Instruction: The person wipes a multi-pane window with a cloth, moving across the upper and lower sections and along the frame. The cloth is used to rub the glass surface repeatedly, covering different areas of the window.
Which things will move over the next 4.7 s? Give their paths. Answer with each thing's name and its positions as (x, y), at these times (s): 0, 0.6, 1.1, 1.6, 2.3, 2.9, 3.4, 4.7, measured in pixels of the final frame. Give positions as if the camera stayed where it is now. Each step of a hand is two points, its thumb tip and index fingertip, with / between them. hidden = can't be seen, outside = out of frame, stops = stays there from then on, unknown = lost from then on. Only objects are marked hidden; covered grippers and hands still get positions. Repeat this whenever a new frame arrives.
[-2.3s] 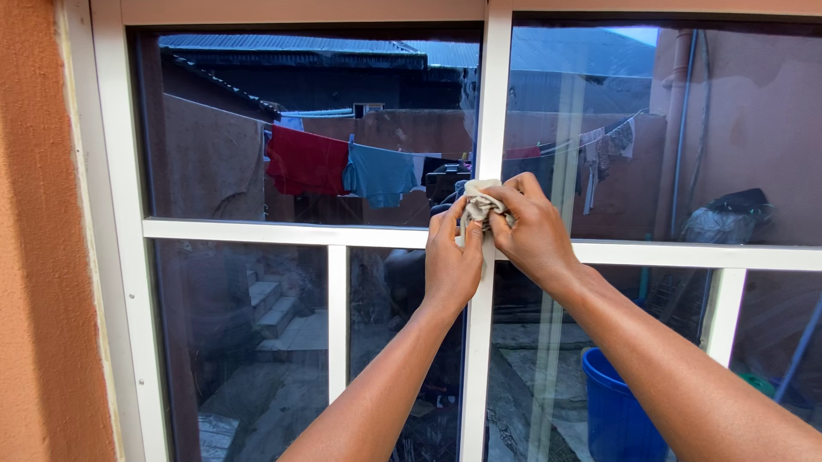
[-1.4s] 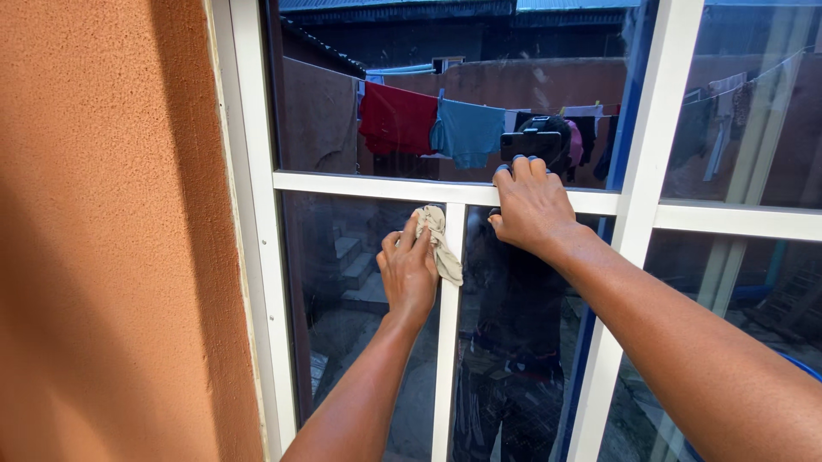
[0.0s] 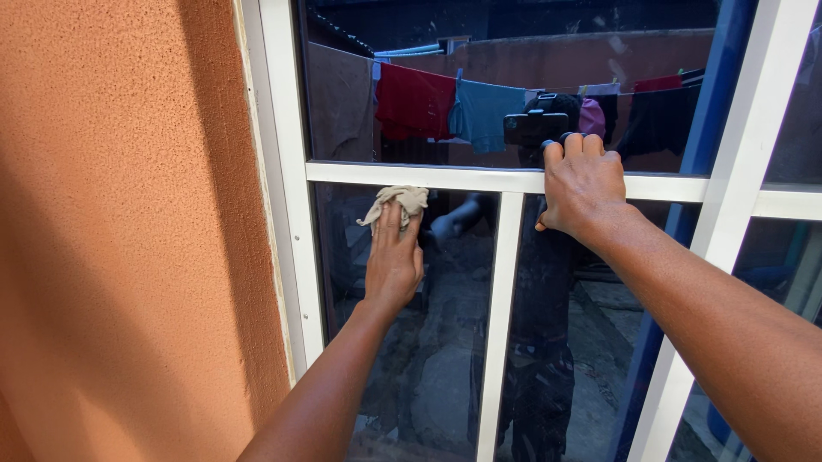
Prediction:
beige cleaning cloth: (396, 204) (323, 197) (326, 218) (351, 213) (423, 230) (451, 209) (339, 196) (476, 267)
left hand: (415, 245)/(416, 206) (344, 236)/(338, 192) (345, 249)/(338, 214) (382, 246)/(366, 207) (458, 272)/(438, 227) (467, 252)/(468, 215) (346, 219)/(349, 191) (499, 305)/(494, 268)

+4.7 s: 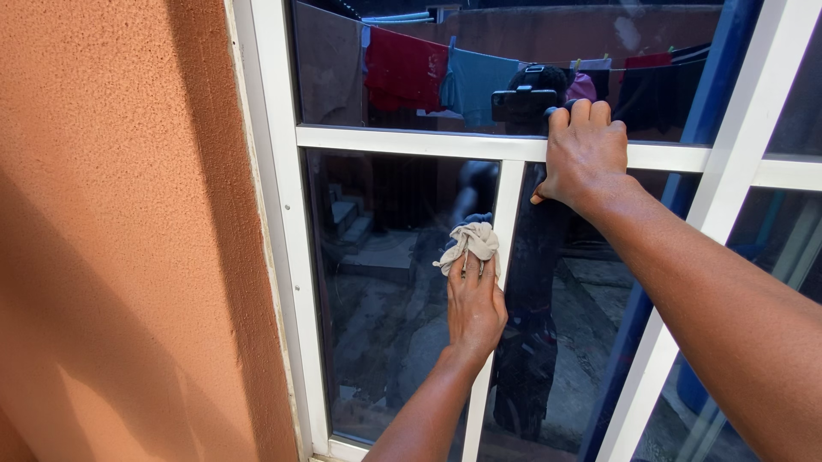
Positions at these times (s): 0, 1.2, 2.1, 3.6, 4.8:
beige cleaning cloth: (470, 244) (352, 189) (386, 249) (437, 172) (457, 238)
left hand: (493, 282)/(489, 245) (389, 224)/(367, 181) (405, 286)/(403, 248) (470, 193)/(446, 168) (470, 274)/(464, 238)
right hand: (529, 207)/(560, 125) (538, 206)/(570, 123) (541, 204)/(577, 124) (541, 206)/(575, 123) (542, 215)/(584, 128)

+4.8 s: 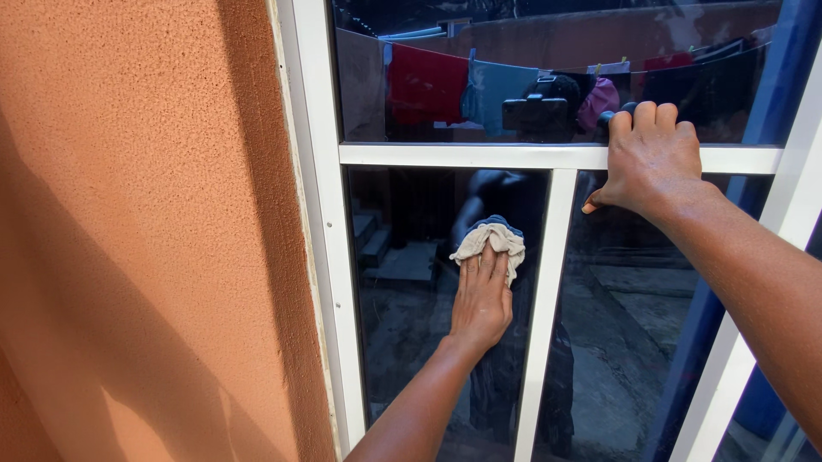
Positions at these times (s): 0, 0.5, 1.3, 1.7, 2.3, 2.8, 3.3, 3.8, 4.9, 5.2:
beige cleaning cloth: (492, 245) (362, 250) (513, 275) (499, 310) (462, 327) (375, 271) (428, 349) (512, 326) (368, 279) (366, 327)
left hand: (507, 282)/(500, 244) (383, 284)/(366, 252) (539, 309)/(522, 277) (544, 333)/(510, 312) (495, 336)/(462, 323) (405, 293)/(382, 271) (467, 355)/(430, 344) (547, 348)/(524, 324) (400, 308)/(375, 279) (401, 357)/(373, 330)

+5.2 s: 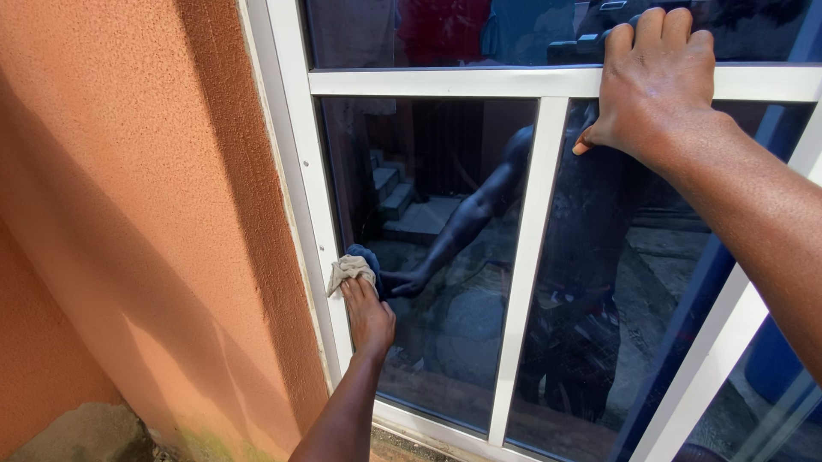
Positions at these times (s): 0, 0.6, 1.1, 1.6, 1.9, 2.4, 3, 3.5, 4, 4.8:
beige cleaning cloth: (349, 272) (362, 255) (447, 306) (467, 336) (479, 337) (449, 330) (375, 339) (349, 332) (417, 360) (425, 304)
left hand: (382, 303)/(357, 275) (395, 275)/(367, 257) (488, 328)/(456, 304) (505, 350)/(468, 331) (518, 350)/(484, 337) (480, 331)/(446, 326) (387, 323)/(372, 322) (363, 314)/(359, 313) (445, 349)/(414, 349) (462, 308)/(429, 295)
right hand: (580, 154)/(629, 42) (585, 154)/(635, 39) (578, 154)/(627, 43) (580, 143)/(624, 33) (577, 142)/(620, 31) (571, 139)/(601, 19) (570, 134)/(605, 15) (567, 145)/(610, 31) (568, 144)/(613, 36) (586, 131)/(611, 43)

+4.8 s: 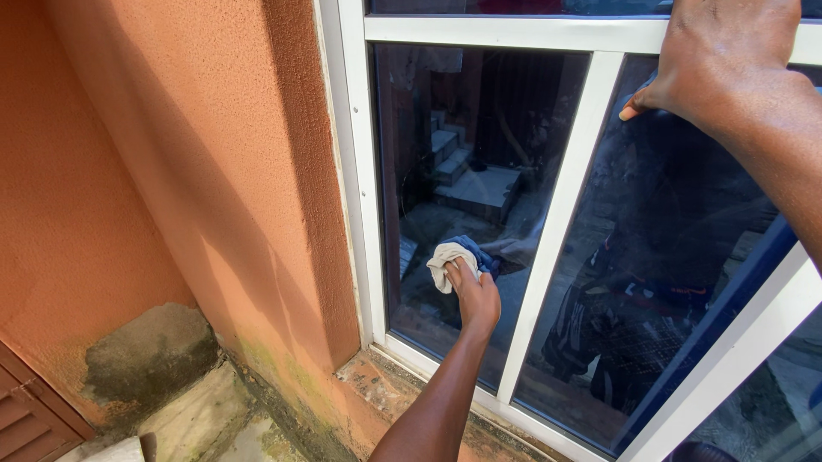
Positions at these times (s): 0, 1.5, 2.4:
beige cleaning cloth: (448, 264) (491, 340) (473, 364)
left hand: (484, 274)/(454, 257) (522, 340)/(499, 332) (494, 354)/(481, 356)
right hand: (647, 102)/outside (642, 73)/(677, 29) (651, 39)/(661, 18)

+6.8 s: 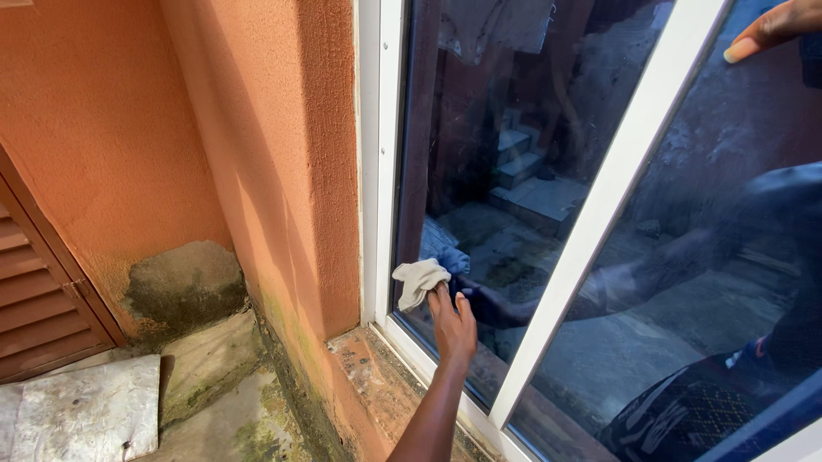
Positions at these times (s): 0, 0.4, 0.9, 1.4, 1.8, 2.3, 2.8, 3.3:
beige cleaning cloth: (419, 280) (415, 276) (489, 200) (480, 270) (462, 158) (515, 185) (492, 226) (435, 132)
left hand: (458, 296)/(438, 280) (456, 302)/(437, 287) (548, 239)/(521, 208) (526, 296)/(505, 266) (512, 184)/(483, 159) (554, 222)/(538, 194) (532, 272)/(513, 225) (483, 170)/(464, 130)
right hand: (686, 56)/(743, 17) (679, 80)/(740, 38) (647, 125)/outside (649, 131)/outside (656, 139)/outside (659, 149)/outside (669, 151)/(802, 3) (659, 160)/(801, 24)

